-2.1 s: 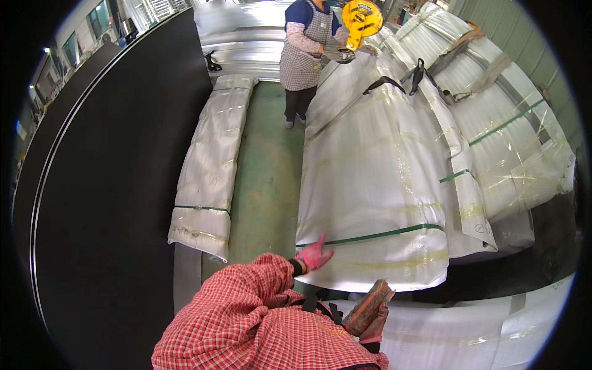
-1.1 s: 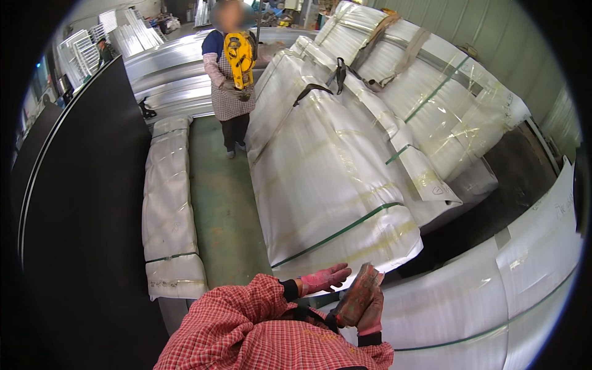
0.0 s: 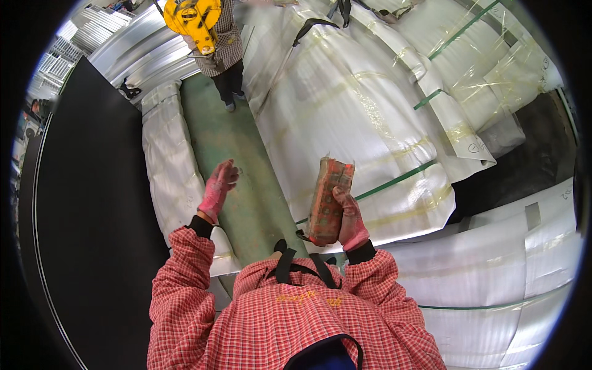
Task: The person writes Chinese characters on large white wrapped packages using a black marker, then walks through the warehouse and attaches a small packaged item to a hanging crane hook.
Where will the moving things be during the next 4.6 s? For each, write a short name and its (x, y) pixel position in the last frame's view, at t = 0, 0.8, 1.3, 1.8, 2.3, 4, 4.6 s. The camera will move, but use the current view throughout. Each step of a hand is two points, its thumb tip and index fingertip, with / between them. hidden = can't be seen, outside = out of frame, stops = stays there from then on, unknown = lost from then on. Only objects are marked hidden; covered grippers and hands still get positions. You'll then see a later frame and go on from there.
orange crane remote wrapped in plastic: (329, 201) (308, 176) (303, 169) (295, 158) (300, 141) (275, 114) (276, 97)
yellow crane hook block: (196, 23) (196, 23) (242, 9) outside outside outside outside
left hand: (225, 164)/(232, 160) (209, 73)/(199, 61) (252, 65)/(248, 65) (247, 46)/(242, 53) (221, 56)/(216, 60) (168, 1)/(154, 6) outside
right hand: (339, 189)/(329, 188) (320, 168)/(313, 167) (320, 168)/(314, 167) (314, 155)/(306, 155) (319, 136)/(311, 135) (294, 103)/(283, 106) (297, 86)/(285, 91)

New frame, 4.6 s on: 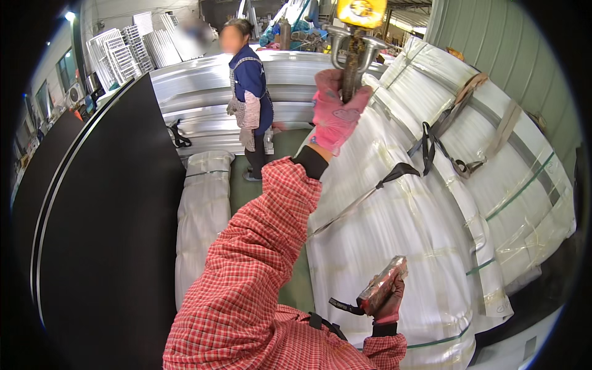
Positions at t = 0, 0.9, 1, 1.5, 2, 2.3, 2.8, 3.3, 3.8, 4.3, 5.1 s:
orange crane remote wrapped in plastic: (382, 285) (409, 276) (419, 273) (444, 266) (443, 263) (452, 262) (458, 259) stops
yellow crane hook block: (359, 23) (413, 66) (422, 71) (411, 48) (384, 35) (395, 48) (380, 58) (374, 31) (385, 29) (367, 56) hidden
left hand: (365, 87)/(339, 74) (415, 116)/(395, 86) (416, 111)/(399, 84) (401, 99)/(382, 75) (375, 85)/(359, 61) (385, 87)/(370, 69) (371, 81)/(358, 64) (378, 82)/(357, 60) (382, 81)/(366, 64) (367, 68)/(356, 60) (390, 263)/(392, 247)
right hand: (401, 276)/(385, 272) (432, 270)/(417, 261) (438, 268)/(426, 261) (459, 261)/(451, 258) (442, 259)/(454, 259) (433, 264)/(455, 263) (401, 294)/(404, 290) (334, 341)/(332, 337) (332, 332)/(331, 328) (327, 342)/(324, 350) outside

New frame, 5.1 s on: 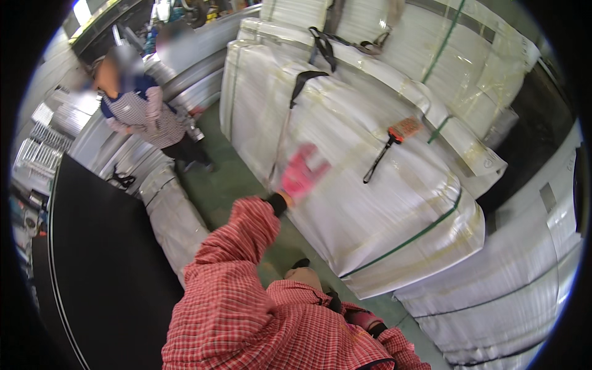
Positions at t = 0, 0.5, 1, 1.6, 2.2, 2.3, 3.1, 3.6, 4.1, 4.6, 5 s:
white-barreled black marker: hidden hidden hidden hidden hidden hidden hidden (478, 293) (472, 300) (489, 282) (469, 265)
black marker cap: hidden hidden hidden hidden hidden hidden hidden (475, 288) (473, 258) (469, 231) (470, 203)
left hand: (322, 168)/(316, 152) (361, 318)/(372, 301) (381, 330)/(385, 322) (397, 334)/(398, 327) (382, 330)/(387, 317) (384, 328)/(386, 316) (402, 313)/(400, 309) (476, 296)/(482, 289) (461, 298)/(461, 292) (468, 233)/(468, 233) (472, 206)/(469, 204)
right hand: (342, 322)/(340, 314) (357, 322)/(356, 315) (380, 339)/(377, 331) (379, 347)/(370, 336) (366, 337)/(359, 324) (366, 337)/(358, 325) (392, 327)/(390, 321) (479, 297)/(474, 291) (479, 295)/(475, 295) (491, 281)/(489, 279) (469, 260)/(468, 261)

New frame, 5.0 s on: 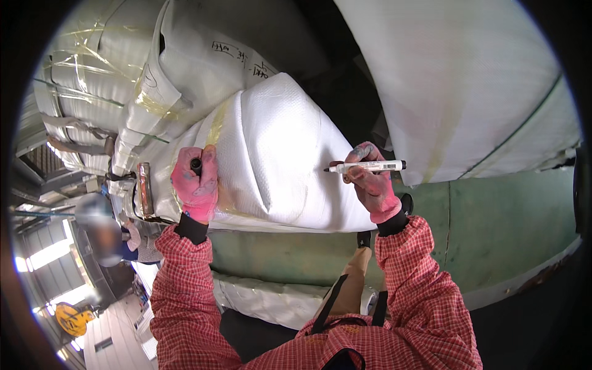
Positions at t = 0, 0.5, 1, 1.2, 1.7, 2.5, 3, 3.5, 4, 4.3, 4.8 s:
white-barreled black marker: (366, 167) (354, 156) (340, 151) (334, 151) (338, 159) (327, 142) (325, 161) (333, 149) (331, 170) (336, 164) (330, 169)
black marker cap: (195, 165) (175, 202) hidden hidden hidden (321, 213) (316, 217) (317, 213) (314, 219) (310, 222) (304, 223)
left hand: (210, 147)/(203, 158) (193, 183)/(193, 173) (332, 191)/(318, 211) (334, 188)/(320, 210) (333, 190)/(320, 209) (321, 190)/(312, 206) (316, 194)/(307, 209) (317, 191)/(308, 205) (312, 199)/(305, 211) (304, 205)/(302, 213) (300, 207)/(298, 214)
right hand: (350, 169)/(358, 162) (352, 162)/(351, 149) (329, 155)/(335, 140) (317, 153)/(327, 143) (323, 165)/(325, 150) (309, 145)/(315, 137) (308, 167)/(313, 156) (313, 156)/(316, 147) (312, 171)/(317, 163) (318, 168)/(320, 160) (310, 179)/(312, 167)

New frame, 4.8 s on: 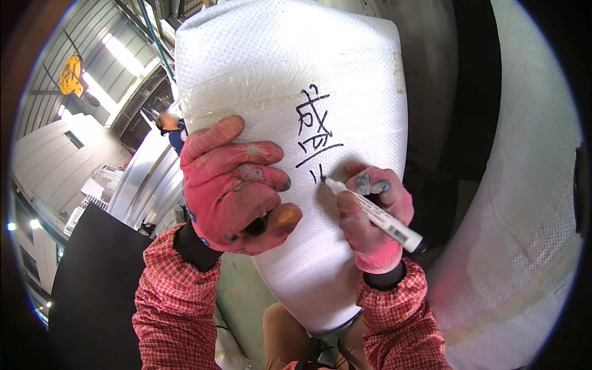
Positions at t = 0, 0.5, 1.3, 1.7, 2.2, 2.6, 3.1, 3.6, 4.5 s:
white-barreled black marker: (375, 214) (367, 229) (343, 252) (371, 236) (361, 260) (353, 268) (356, 262) (358, 271) (375, 269)
black marker cap: (255, 227) (252, 226) (241, 226) (253, 218) (248, 214) (244, 218) (247, 217) (248, 216) (272, 212)
left hand: (280, 200)/(264, 203) (274, 199)/(261, 202) (266, 202)/(250, 204) (287, 191)/(264, 194) (270, 184)/(259, 192) (268, 189)/(256, 195) (272, 187)/(260, 192) (277, 184)/(263, 192) (315, 183)/(293, 185)
right hand: (337, 193)/(357, 184) (329, 208)/(346, 206) (312, 240)/(330, 229) (343, 214)/(356, 214) (334, 247)/(346, 242) (324, 255)/(339, 247) (331, 249)/(347, 244) (326, 261)/(342, 254) (348, 253)/(363, 250)

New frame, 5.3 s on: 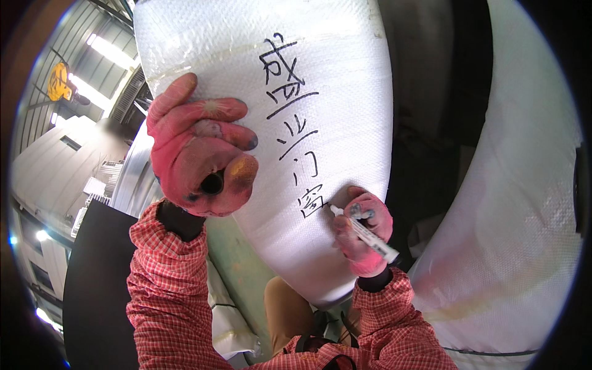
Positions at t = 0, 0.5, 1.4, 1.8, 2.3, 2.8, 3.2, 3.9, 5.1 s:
white-barreled black marker: (364, 233) (377, 230) (438, 161) outside (302, 6) outside outside outside outside
black marker cap: (212, 183) (220, 164) (168, 115) (212, 62) (202, 47) (194, 36) (188, 29) (184, 31) (226, 10)
left hand: (248, 152)/(232, 156) (249, 134)/(230, 146) (183, 110)/(178, 111) (221, 52)/(214, 55) (234, 55)/(233, 52) (236, 24)/(240, 22) (197, 21)/(190, 26) (195, 24)/(192, 21) (229, 4)/(226, 13)
right hand: (339, 217)/(350, 220) (355, 218)/(366, 216) (413, 138)/(436, 137) outside (285, 16)/(292, 19) outside outside (220, 1)/outside (235, 1)/outside

